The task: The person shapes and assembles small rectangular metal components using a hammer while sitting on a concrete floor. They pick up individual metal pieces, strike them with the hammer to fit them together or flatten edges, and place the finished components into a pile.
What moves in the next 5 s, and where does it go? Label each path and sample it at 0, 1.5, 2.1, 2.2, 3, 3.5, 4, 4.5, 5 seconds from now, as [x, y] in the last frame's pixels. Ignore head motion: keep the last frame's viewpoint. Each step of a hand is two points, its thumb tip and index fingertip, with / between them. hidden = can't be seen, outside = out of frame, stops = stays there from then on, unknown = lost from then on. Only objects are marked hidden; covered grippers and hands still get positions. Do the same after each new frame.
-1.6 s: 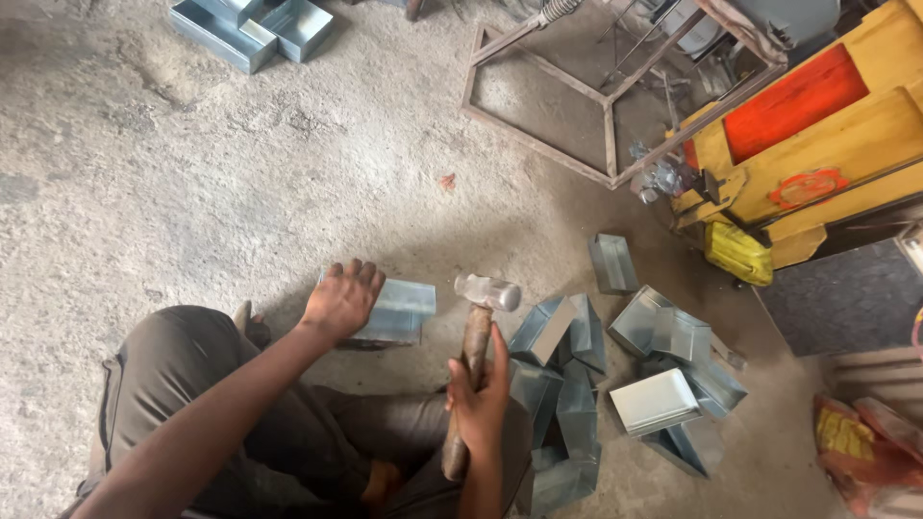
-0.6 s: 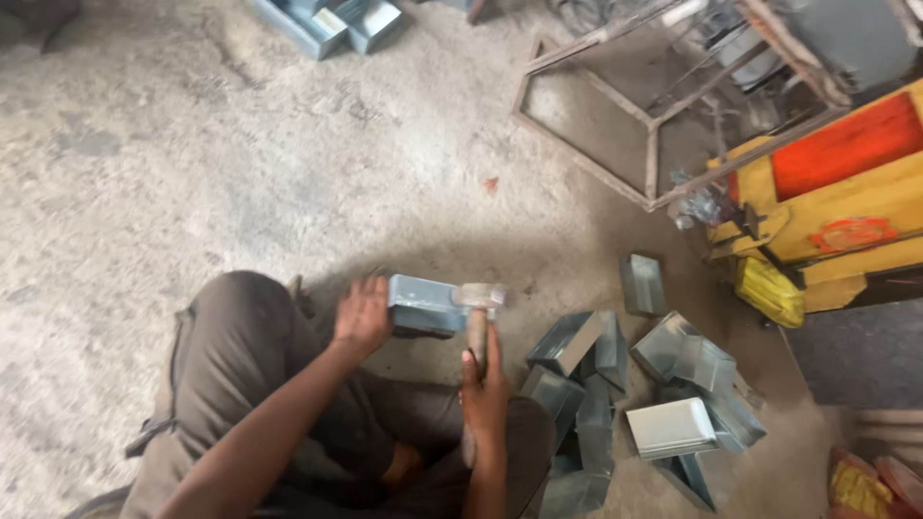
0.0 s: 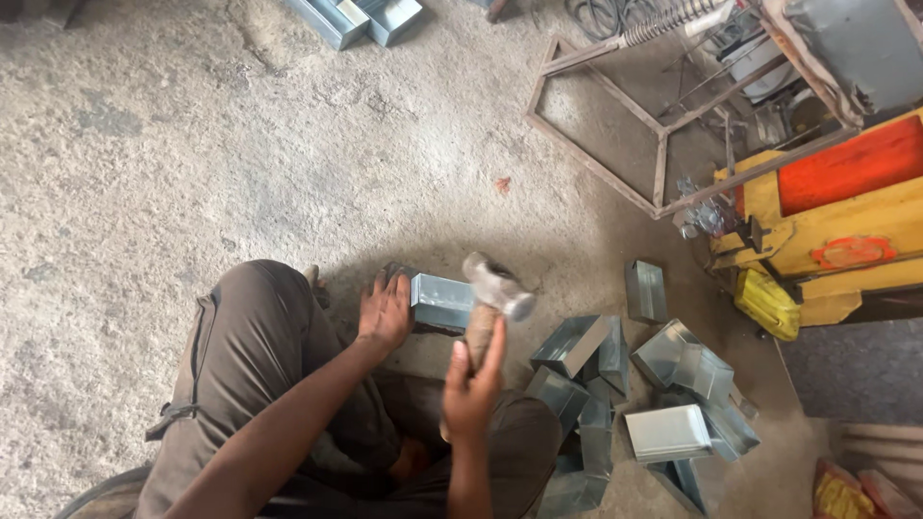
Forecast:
wooden-handled hammer: [480, 332] [517, 344] [531, 340] [516, 334] [608, 363] [555, 307] [519, 321] [540, 331] [632, 344]
rectangular sheet-metal box: [453, 303] [442, 296] [442, 296] [440, 295] [453, 288] [451, 286] [450, 289] [457, 293] [420, 284]
left hand: [406, 303]/[401, 277] [394, 290]/[391, 270] [392, 294]/[390, 276] [391, 289]/[388, 271] [458, 276]/[463, 260] [448, 279]/[459, 261] [447, 282]/[456, 262] [414, 300]/[415, 274] [435, 283]/[435, 268]
right hand: [462, 347]/[500, 320] [504, 350]/[534, 326] [508, 353]/[547, 333] [499, 343]/[536, 319] [583, 361]/[638, 352] [540, 313]/[566, 286] [502, 325]/[531, 294] [526, 336]/[548, 305] [615, 351]/[659, 322]

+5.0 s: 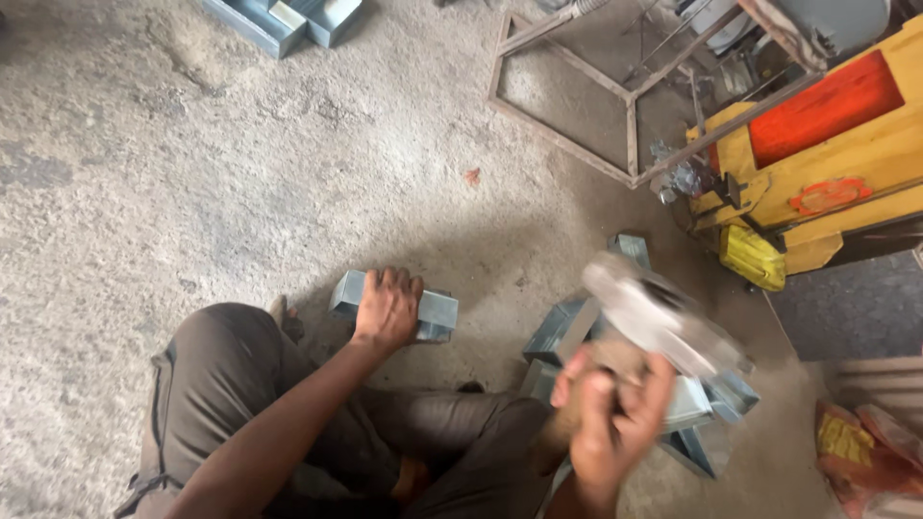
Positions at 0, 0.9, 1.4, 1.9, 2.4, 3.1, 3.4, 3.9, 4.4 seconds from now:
wooden-handled hammer: [617, 360] [520, 325] [486, 376] [509, 379] [504, 379] [500, 387] [485, 384] [416, 383] [418, 373]
rectangular sheet-metal box: [395, 304] [394, 302] [393, 318] [387, 371] [412, 323] [391, 295] [340, 281] [335, 299] [367, 287]
left hand: [410, 301]/[409, 285] [407, 295]/[404, 287] [396, 296]/[383, 282] [392, 334]/[386, 341] [395, 329]/[412, 317] [433, 299]/[376, 258] [335, 298]/[319, 252] [346, 283]/[304, 277] [365, 267]/[354, 249]
right hand: [599, 371]/[643, 331] [506, 318]/[533, 292] [481, 360]/[492, 336] [507, 360]/[514, 346] [500, 362]/[507, 344] [495, 367]/[501, 350] [478, 368]/[481, 349] [402, 373]/[415, 343] [404, 364]/[424, 333]

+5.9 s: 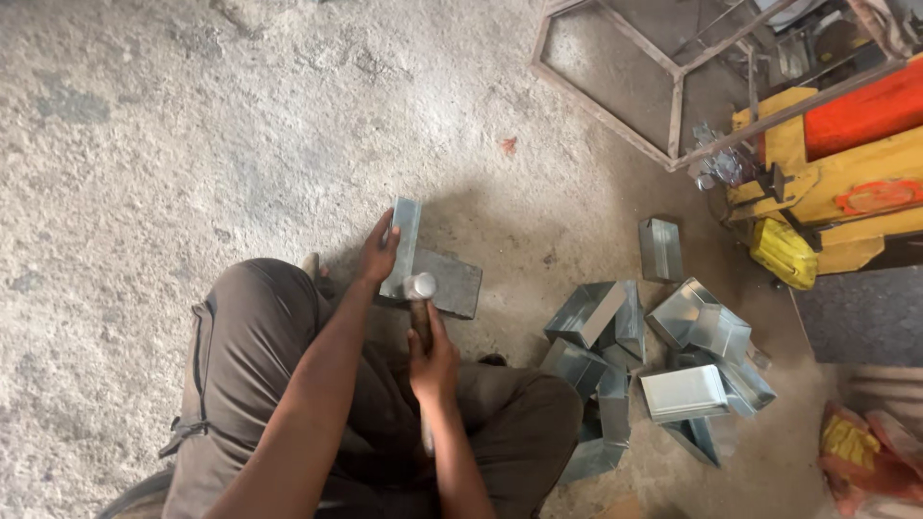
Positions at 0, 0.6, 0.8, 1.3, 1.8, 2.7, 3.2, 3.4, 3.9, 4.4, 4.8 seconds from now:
wooden-handled hammer: [423, 334] [427, 347] [445, 354] [467, 355] [487, 359] [524, 368] [551, 337] [547, 328] [526, 333] stops
rectangular sheet-metal box: [401, 249] [401, 261] [403, 257] [401, 250] [387, 221] [459, 274] [466, 281] [467, 283] [461, 283] [467, 278] [458, 274]
left hand: [398, 227]/[391, 210] [399, 240]/[391, 223] [427, 259]/[392, 226] [423, 261]/[384, 222] [405, 234]/[370, 208] [413, 254]/[425, 231] [462, 264]/[480, 241] [456, 265]/[480, 241] [451, 269]/[470, 249] [453, 258]/[464, 246] [418, 287]/[414, 259]
right hand: [414, 330]/[435, 302] [417, 341]/[433, 311] [436, 351]/[453, 325] [458, 350]/[476, 325] [476, 352]/[496, 324] [519, 355]/[540, 332] [537, 335]/[564, 303] [534, 337]/[556, 306] [516, 331]/[540, 301] [520, 325]/[541, 296] [520, 332]/[546, 296]

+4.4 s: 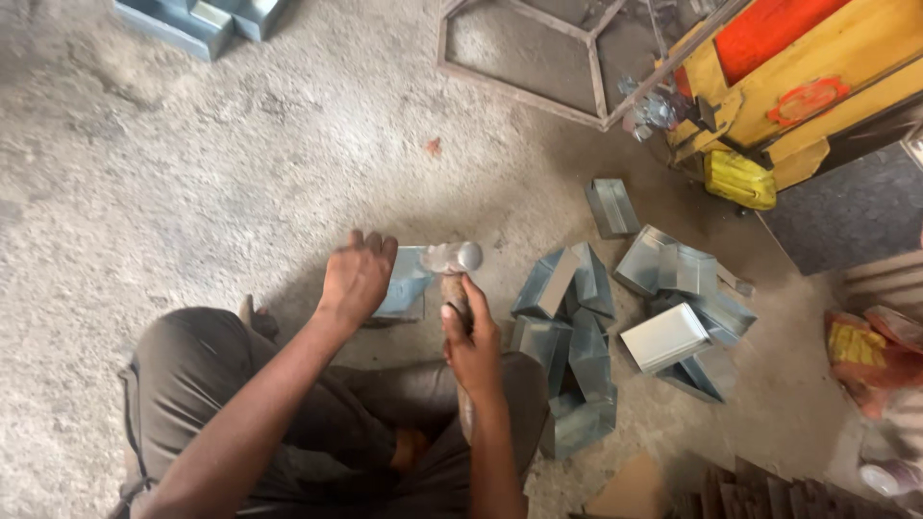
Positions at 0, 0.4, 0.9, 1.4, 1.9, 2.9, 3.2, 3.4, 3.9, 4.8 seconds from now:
wooden-handled hammer: [457, 307] [453, 310] [483, 289] [461, 300] [476, 305] [451, 318] [506, 340] [496, 346] [460, 328] [407, 307]
rectangular sheet-metal box: [397, 280] [394, 277] [356, 287] [362, 282] [375, 281] [400, 283] [374, 288] [384, 289] [409, 287] [405, 281]
left hand: [377, 265]/[384, 250] [360, 301]/[347, 275] [361, 281]/[362, 265] [364, 276]/[367, 261] [358, 286]/[357, 262] [374, 285]/[375, 273] [381, 282]/[383, 261] [342, 285]/[348, 246] [360, 311]/[349, 286] [359, 305]/[350, 281]
right hand: [447, 310]/[463, 276] [444, 316]/[463, 275] [476, 301]/[499, 264] [453, 301]/[467, 271] [472, 305]/[487, 270] [446, 320]/[461, 281] [490, 340]/[517, 305] [478, 350]/[506, 313] [451, 335]/[478, 295] [390, 310]/[411, 275]

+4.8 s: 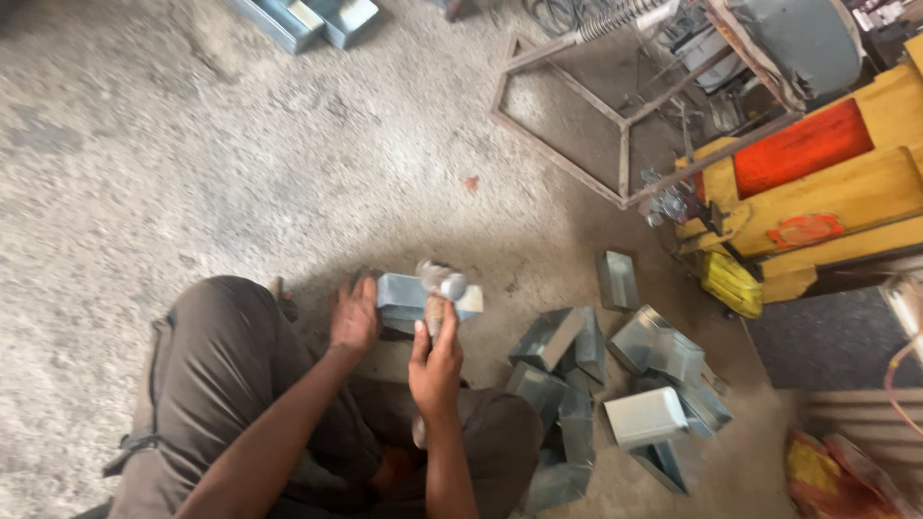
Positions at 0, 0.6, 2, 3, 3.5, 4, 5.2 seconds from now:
wooden-handled hammer: [436, 326] [488, 329] [516, 346] [628, 324] [497, 288] [469, 312] [476, 323]
rectangular sheet-metal box: [423, 298] [406, 291] [386, 295] [438, 296] [442, 295] [437, 298] [384, 294]
left hand: [372, 310]/[370, 284] [384, 271]/[387, 252] [393, 299]/[401, 278] [395, 302]/[397, 282] [399, 304]/[399, 289] [400, 307]/[399, 289] [394, 306]/[404, 278]
right hand: [419, 324]/[447, 296] [475, 331]/[511, 298] [505, 348]/[527, 320] [619, 330]/[667, 313] [485, 306]/[506, 263] [459, 321]/[478, 284] [466, 323]/[488, 293]

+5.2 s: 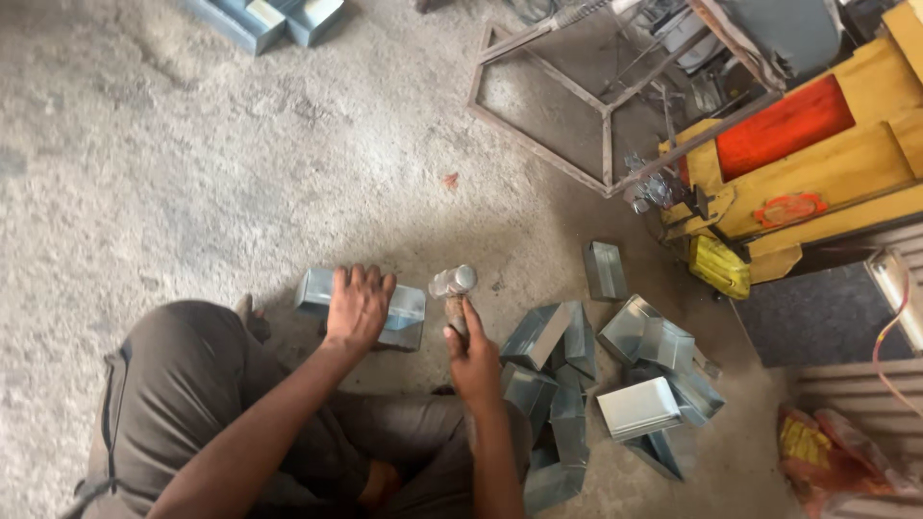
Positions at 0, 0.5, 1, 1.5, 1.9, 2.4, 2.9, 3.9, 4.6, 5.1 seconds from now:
wooden-handled hammer: [459, 327] [505, 331] [425, 303] [487, 327] [453, 345] [449, 364] [459, 375] [442, 338] [440, 375] [438, 378]
rectangular sheet-metal box: [362, 304] [424, 303] [415, 301] [373, 302] [366, 308] [371, 311] [385, 293] [361, 322] stops
left hand: [373, 316]/[382, 286] [375, 310]/[376, 288] [379, 315]/[376, 293] [380, 299]/[385, 279] [384, 299]/[386, 292] [384, 305]/[391, 283] [338, 281]/[349, 251] [372, 275]/[377, 260] [354, 364]/[374, 398] [363, 367]/[367, 382]
right hand: [448, 328]/[469, 296] [496, 356]/[528, 307] [418, 316]/[430, 271] [472, 340]/[499, 296] [439, 341]/[464, 307] [440, 361]/[460, 331] [449, 369]/[472, 338] [431, 337]/[453, 313] [430, 364]/[445, 338] [428, 369]/[446, 342]

